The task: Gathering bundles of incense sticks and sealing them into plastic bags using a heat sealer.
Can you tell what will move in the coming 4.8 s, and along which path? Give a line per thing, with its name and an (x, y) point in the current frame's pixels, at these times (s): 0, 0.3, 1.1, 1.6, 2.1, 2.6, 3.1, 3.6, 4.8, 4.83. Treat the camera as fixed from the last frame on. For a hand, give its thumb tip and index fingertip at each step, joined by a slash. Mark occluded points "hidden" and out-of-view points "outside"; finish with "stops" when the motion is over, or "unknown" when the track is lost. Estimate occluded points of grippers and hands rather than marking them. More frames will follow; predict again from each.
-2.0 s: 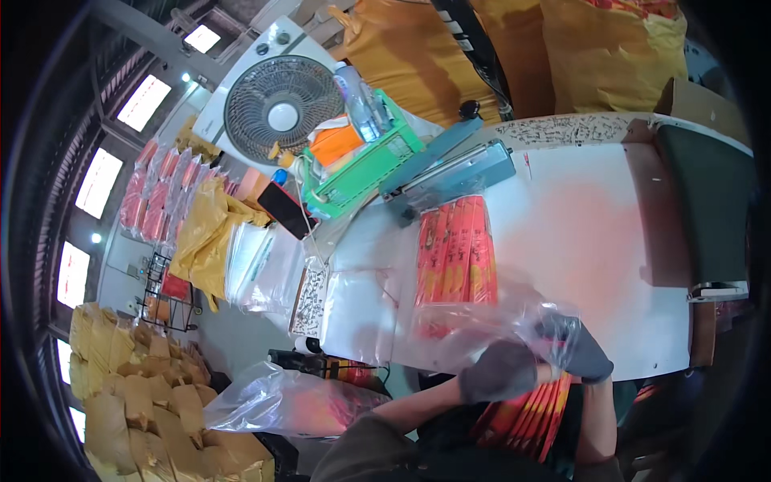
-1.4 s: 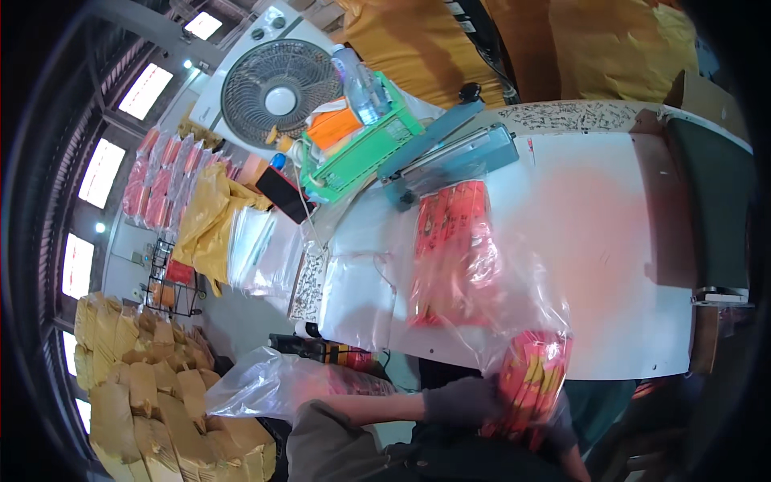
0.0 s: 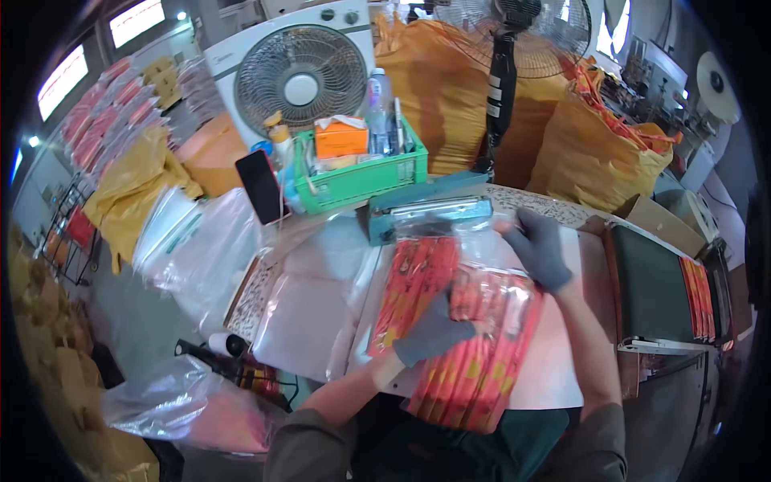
sealed pack of red incense packets: (410, 287) (410, 287) (410, 287) (409, 367) (242, 314) (140, 363) (227, 395) hidden hidden hidden
bundle of red incense packets: (478, 349) (452, 293) (448, 279) (406, 355) (210, 321) (119, 374) (212, 399) stops
small clear plastic bag: (482, 331) (455, 266) (433, 265) (381, 355) (134, 374) (84, 418) (176, 408) (167, 427) hidden hidden
large clear plastic sack: (193, 407) (193, 407) (193, 407) (193, 407) (210, 410) (210, 411) (197, 400) stops
bundle of red incense packets: (698, 299) (698, 299) (698, 299) (698, 299) (698, 299) (698, 299) (698, 299) (698, 299) (615, 295) (619, 299)
left hand: (488, 329)/(483, 294) (438, 258)/(440, 253) (427, 235)/(438, 242) (384, 329)/(386, 306) (101, 387)/(92, 382) (117, 396)/(109, 377) (109, 410)/(90, 394) outside (514, 281)/(515, 256) (516, 283)/(518, 258)
right hand: (495, 228)/(513, 231) (459, 160)/(484, 126) (479, 202)/(484, 177) (446, 344)/(427, 339) (239, 277)/(220, 283) (134, 371)/(125, 346) (235, 396)/(223, 388) (374, 315)/(359, 306) (695, 315)/(706, 326) (695, 314)/(707, 324)

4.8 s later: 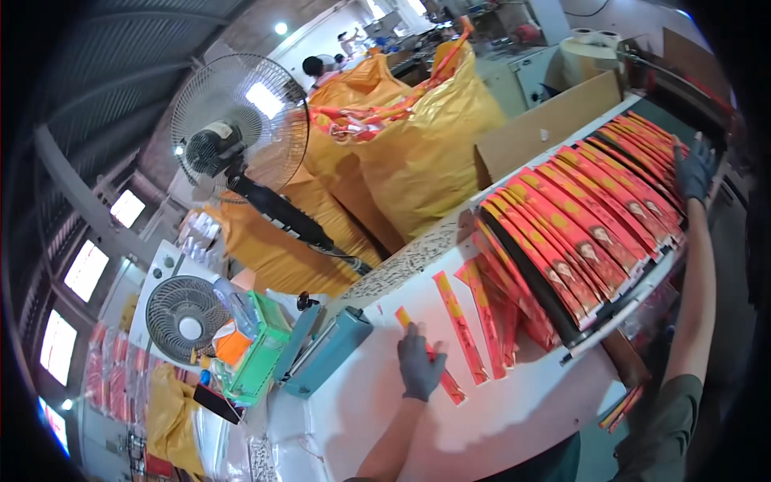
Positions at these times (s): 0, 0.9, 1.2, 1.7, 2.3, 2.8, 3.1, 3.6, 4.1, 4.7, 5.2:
bundle of red incense packets: (572, 229) (465, 315) (472, 327) (419, 421) (333, 465) outside outside outside outside outside outside
small clear plastic bag: hidden hidden hidden hidden hidden hidden hidden (312, 463) (319, 460) (330, 463) (353, 454)
left hand: (428, 345)/(407, 327) (429, 337)/(400, 322) (444, 332)/(402, 321) (413, 415)/(414, 394) outside/(322, 439) outside/(315, 454) (403, 478)/(401, 443) (303, 468)/(299, 464) (298, 456)/(298, 456) (340, 471)/(344, 468) outside/(390, 480)
right hand: (663, 142)/(684, 132) (495, 289)/(507, 251) (501, 259)/(526, 243) (450, 398)/(452, 370) outside/(399, 442) outside/(348, 447) (380, 480)/(373, 465) (372, 470)/(373, 469) (377, 468)/(378, 465) (372, 469)/(364, 458) (378, 461)/(371, 430)

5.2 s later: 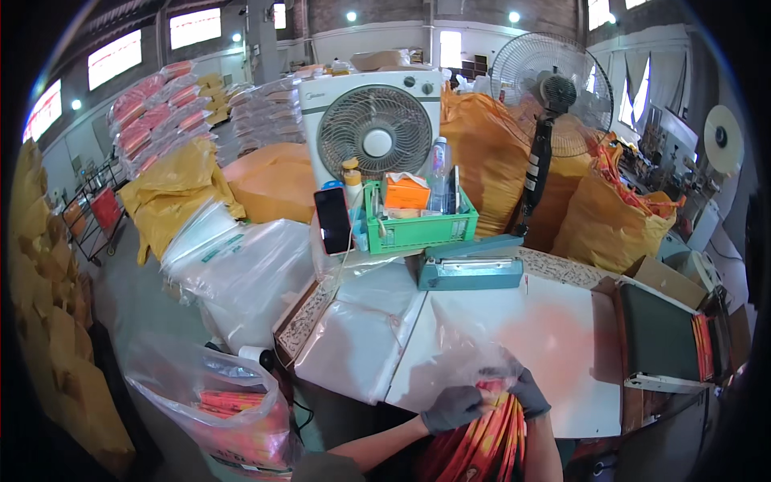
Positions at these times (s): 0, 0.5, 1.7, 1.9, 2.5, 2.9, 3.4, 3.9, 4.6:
teal heat sealer: (471, 266) (471, 266) (471, 266) (471, 266) (471, 266) (470, 264) (455, 267) (461, 259) (499, 272)
bundle of red incense packets: (484, 436) (473, 433) (546, 352) (542, 362) (518, 373) (498, 347) (484, 322) (471, 323) (476, 337)
small clear plastic bag: (470, 361) (482, 399) (546, 361) (545, 362) (521, 360) (498, 336) (484, 318) (471, 320) (479, 332)
left hand: (491, 413)/(488, 401) (454, 454)/(439, 450) (525, 362)/(523, 345) (508, 347)/(497, 328) (521, 358)/(522, 333) (495, 321)/(494, 316) (470, 295)/(468, 288) (454, 302)/(461, 300) (512, 338)/(516, 311)
right hand: (497, 378)/(495, 353) (479, 439)/(469, 424) (582, 366)/(593, 360) (584, 365)/(601, 351) (536, 358)/(540, 335) (508, 243)/(527, 225) (499, 240)/(505, 243) (493, 250)/(504, 239) (634, 368)/(636, 364)

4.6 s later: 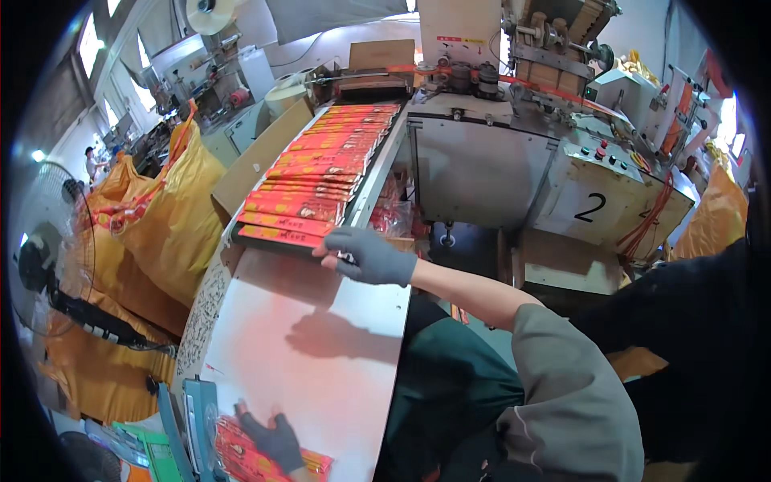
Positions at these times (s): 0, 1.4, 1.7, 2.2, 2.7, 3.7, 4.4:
bundle of red incense packets: (319, 169) (285, 250) (282, 328) (271, 334) (288, 364) (287, 385) (406, 420)
left hand: (267, 413)/(236, 407) (244, 330)/(227, 330) (241, 331)/(219, 338) (240, 343)/(214, 348) (322, 434)/(325, 426) (341, 385)/(322, 373) (374, 408)/(366, 394)
right hand: (323, 266)/(319, 257) (280, 222)/(288, 207) (245, 291)/(255, 271) (256, 284)/(267, 299) (271, 356)/(283, 326) (300, 415)/(242, 297) (352, 411)/(333, 405)

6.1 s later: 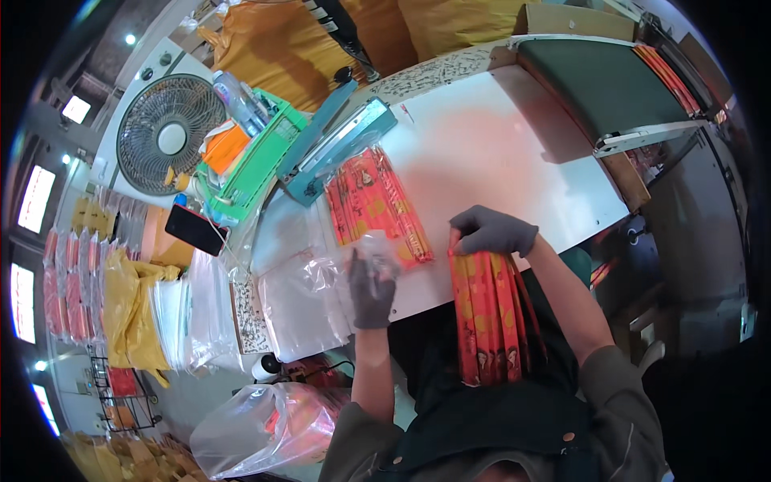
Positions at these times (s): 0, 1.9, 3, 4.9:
teal heat sealer: (335, 145) (335, 145) (318, 148) (330, 145)
bundle of red incense packets: (376, 211) (376, 211) (376, 211) (206, 391)
small clear plastic bag: (373, 207) (373, 207) (373, 207) (203, 384)
bundle of red incense packets: (489, 313) (442, 202) (398, 221) (209, 369)
small clear plastic bag: (349, 275) (451, 206) (386, 201) (194, 375)
left hand: (379, 259)/(379, 254) (362, 201)/(360, 179) (366, 194)/(368, 190) (198, 432)/(181, 431)
right hand: (459, 254)/(451, 250) (528, 213)/(505, 183) (333, 96)/(340, 57) (208, 339)/(208, 337)

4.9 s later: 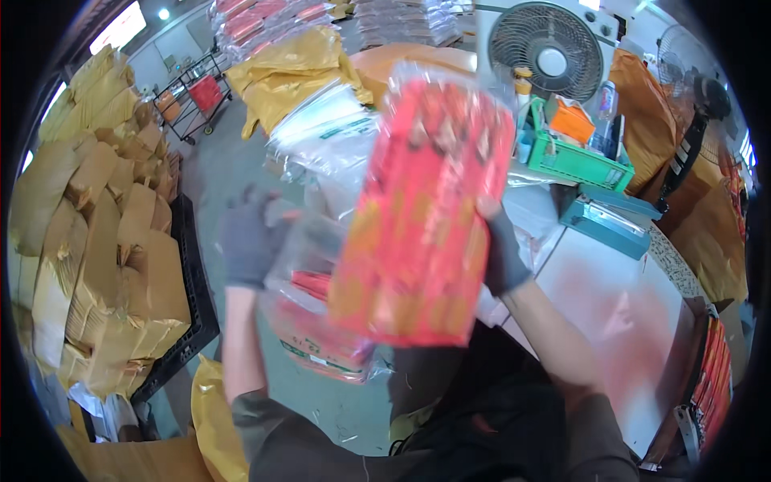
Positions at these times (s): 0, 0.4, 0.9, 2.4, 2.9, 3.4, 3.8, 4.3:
large clear plastic sack: (316, 301) (305, 302) (333, 284) stops
bundle of red incense packets: (416, 223) (301, 286) (335, 293) hidden hidden hidden hidden hidden
small clear plastic bag: (417, 214) (295, 280) (335, 293) hidden hidden hidden hidden hidden
bundle of red incense packets: (422, 211) (300, 279) (338, 290) stops
small clear plastic bag: (424, 199) (285, 271) (339, 286) hidden hidden hidden hidden hidden
bundle of red incense packets: (711, 383) (711, 383) (711, 383) (659, 338) (625, 342) (580, 399) (628, 352) (585, 398)
left hand: (281, 214)/(268, 190) (226, 266)/(225, 237) (265, 276)/(244, 225) (648, 309)/(649, 285) (643, 319)/(642, 285) (567, 416)/(572, 397) (605, 387)/(631, 349) (607, 397)/(614, 359)
right hand: (484, 206)/(450, 196) (311, 299)/(300, 257) (400, 280)/(396, 267) (683, 347)/(685, 344) (656, 320)/(663, 330) (569, 428)/(593, 393) (623, 386)/(658, 337) (630, 383)/(635, 346)

